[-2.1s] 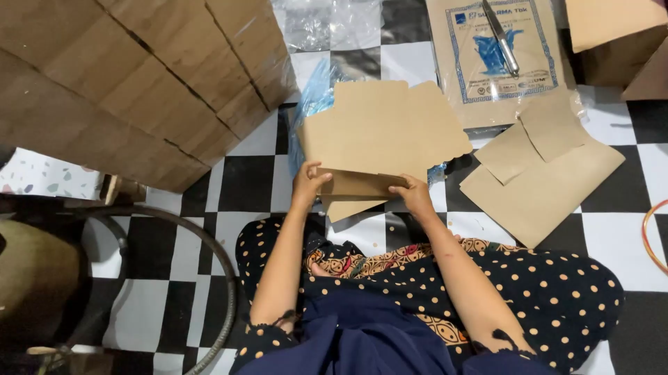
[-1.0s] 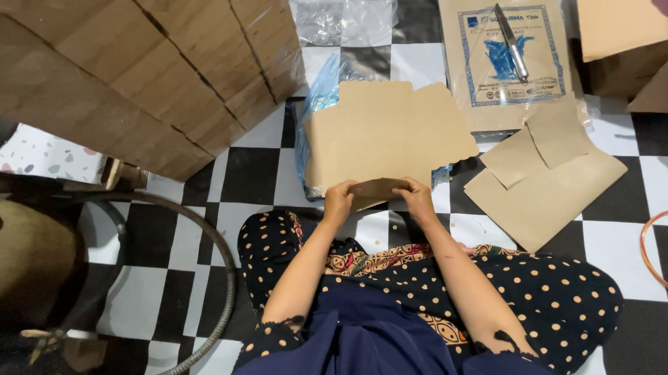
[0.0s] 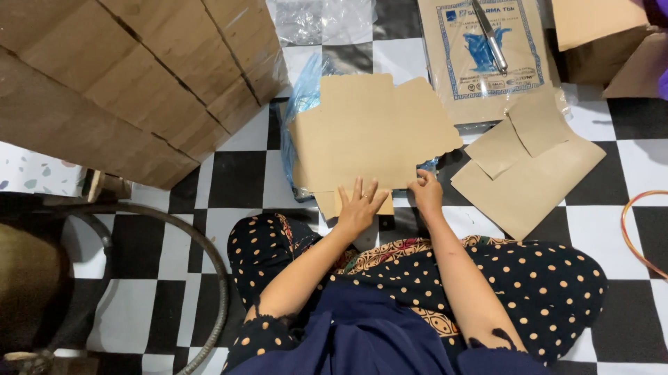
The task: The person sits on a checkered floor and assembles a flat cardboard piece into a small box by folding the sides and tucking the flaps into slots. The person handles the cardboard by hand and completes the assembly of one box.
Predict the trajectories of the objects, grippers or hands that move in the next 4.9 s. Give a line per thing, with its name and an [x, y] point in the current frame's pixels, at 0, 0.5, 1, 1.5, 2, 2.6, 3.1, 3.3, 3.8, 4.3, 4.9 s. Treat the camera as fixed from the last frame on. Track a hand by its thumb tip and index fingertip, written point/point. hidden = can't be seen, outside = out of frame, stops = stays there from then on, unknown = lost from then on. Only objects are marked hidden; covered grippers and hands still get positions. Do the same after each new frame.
brown die-cut cardboard box blank: [357, 146] [360, 140] [360, 141] [364, 140] [363, 137] [363, 133] [361, 134] [359, 136] [370, 145] [379, 152] [382, 151]
left hand: [371, 208]/[387, 194] [395, 206]/[395, 177] [389, 199]/[389, 185] [343, 178]/[319, 163] [338, 172]/[312, 160] [359, 171]/[350, 159] [361, 159]/[350, 139] [384, 183]/[366, 155] [355, 208]/[358, 185] [381, 194]/[380, 170] [392, 187]/[403, 163]
right hand: [411, 185]/[419, 171] [409, 162]/[406, 138] [386, 158]/[379, 140] [379, 174]/[374, 158] [353, 188]/[369, 154] [358, 183]/[370, 154] [370, 162]/[370, 143] [398, 133]/[401, 121] [400, 154]/[404, 144] [409, 171]/[415, 165] [409, 171]/[414, 153]

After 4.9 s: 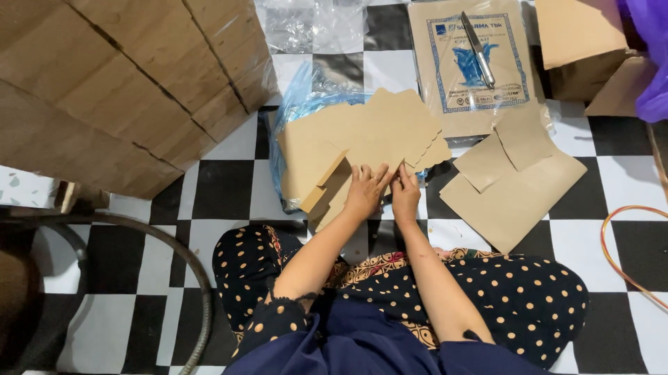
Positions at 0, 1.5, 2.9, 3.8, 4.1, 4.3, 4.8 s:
brown die-cut cardboard box blank: [369, 160] [377, 158] [369, 159] [362, 150] [360, 146] [362, 149] [359, 154]
left hand: [380, 197]/[391, 173] [351, 156]/[356, 145] [374, 198]/[362, 167] [341, 182]/[358, 173] [349, 186]/[361, 175] [338, 151]/[340, 133] [343, 154]/[353, 141]
right hand: [396, 181]/[402, 163] [372, 188]/[383, 170] [386, 180]/[400, 170] [371, 169]/[374, 164] [361, 161]/[366, 166] [367, 173]/[371, 175] [364, 180]/[364, 172]

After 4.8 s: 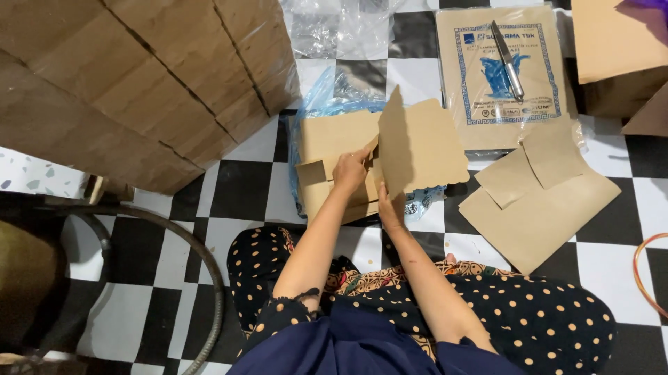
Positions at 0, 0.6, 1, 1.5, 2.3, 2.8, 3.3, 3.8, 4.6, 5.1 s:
brown die-cut cardboard box blank: [378, 162] [335, 172] [386, 163] [380, 164] [327, 180] [322, 177] [343, 163] [370, 178] [361, 154] [370, 150]
left hand: [362, 161]/[372, 148] [347, 184]/[355, 168] [372, 182]/[364, 151] [373, 180]/[370, 156] [363, 218]/[350, 225] [322, 196]/[325, 213] [333, 181]/[337, 180] [348, 212]/[363, 208] [348, 176]/[335, 170] [355, 169]/[346, 157]
right hand: [381, 188]/[381, 180] [372, 193]/[357, 165] [379, 174]/[375, 156] [371, 165]/[365, 151] [360, 200]/[358, 183] [352, 168]/[352, 153] [372, 171]/[381, 152] [407, 209]/[396, 201] [388, 174]/[401, 172] [407, 152]/[427, 138]

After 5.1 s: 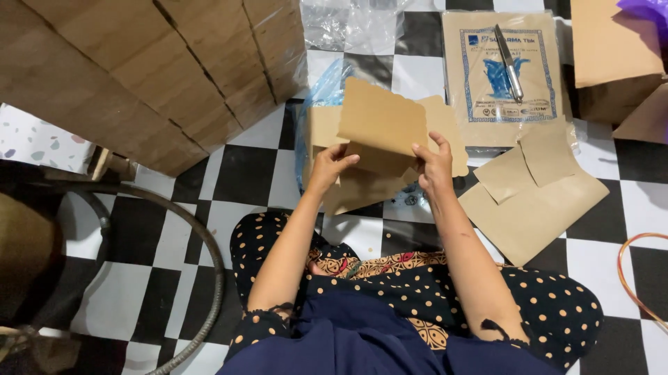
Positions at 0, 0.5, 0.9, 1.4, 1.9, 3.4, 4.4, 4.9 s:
brown die-cut cardboard box blank: [378, 141] [375, 152] [368, 177] [388, 205] [401, 181] [361, 219] [356, 212] [389, 184]
left hand: [364, 158]/[354, 146] [368, 155]/[367, 142] [366, 162]/[354, 148] [378, 172]/[371, 180] [376, 173]/[370, 177] [384, 195]/[385, 184] [368, 193]/[378, 179] [343, 176]/[346, 175]
right hand: [413, 145]/[433, 133] [378, 161]/[381, 143] [383, 159]/[381, 161] [403, 178]/[407, 178] [442, 173]/[453, 178] [393, 203]/[397, 180] [380, 208]/[382, 202] [418, 181]/[418, 184]

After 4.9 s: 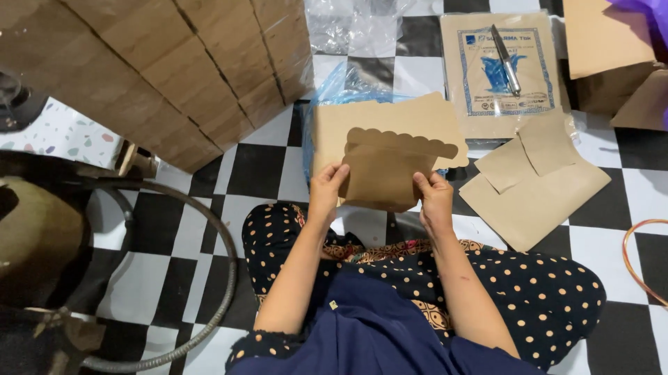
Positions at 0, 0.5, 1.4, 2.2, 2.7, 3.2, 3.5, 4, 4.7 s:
brown die-cut cardboard box blank: [388, 172] [398, 172] [393, 182] [386, 174] [383, 190] [383, 205] [378, 210] [379, 218] [380, 221]
left hand: [345, 166]/[348, 164] [361, 162]/[362, 150] [364, 166]/[364, 163] [361, 189]/[358, 183] [366, 172]/[365, 176] [378, 183]/[379, 186] [381, 188]/[373, 184] [373, 187]/[367, 186] [379, 197]/[374, 194]
right hand: [416, 168]/[416, 171] [420, 180]/[420, 186] [419, 179]/[424, 192] [408, 189]/[414, 196] [413, 181]/[408, 170] [383, 190]/[384, 172] [388, 187]/[388, 186] [388, 193]/[391, 188] [392, 197]/[396, 193]

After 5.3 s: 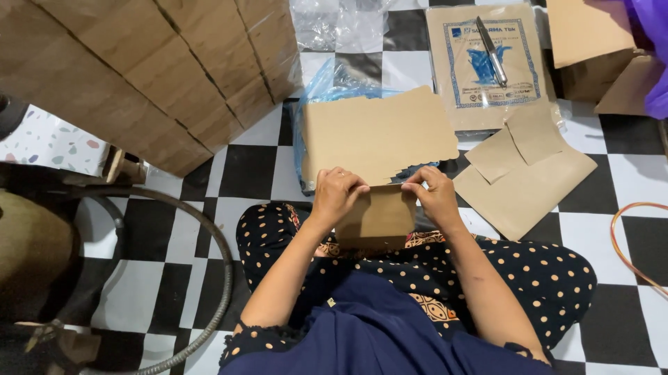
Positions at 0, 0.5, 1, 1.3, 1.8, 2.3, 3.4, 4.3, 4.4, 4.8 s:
brown die-cut cardboard box blank: [378, 214] [378, 213] [383, 216] [384, 216] [391, 210] [395, 204] [400, 192] [384, 200] [380, 205] [379, 210]
left hand: [368, 190]/[363, 189] [362, 197]/[358, 193] [390, 209]/[390, 193] [389, 204]/[387, 194] [358, 197]/[355, 192] [359, 178]/[358, 174] [402, 169]/[402, 160] [390, 169]/[386, 171] [391, 175]/[387, 174] [394, 188]/[390, 186]
right hand: [401, 185]/[406, 185] [417, 177]/[411, 177] [405, 191]/[412, 181] [407, 189]/[400, 188] [425, 182]/[425, 182] [438, 177]/[436, 179] [424, 175]/[438, 151] [411, 179]/[406, 178] [408, 182]/[405, 183] [400, 197]/[392, 192]

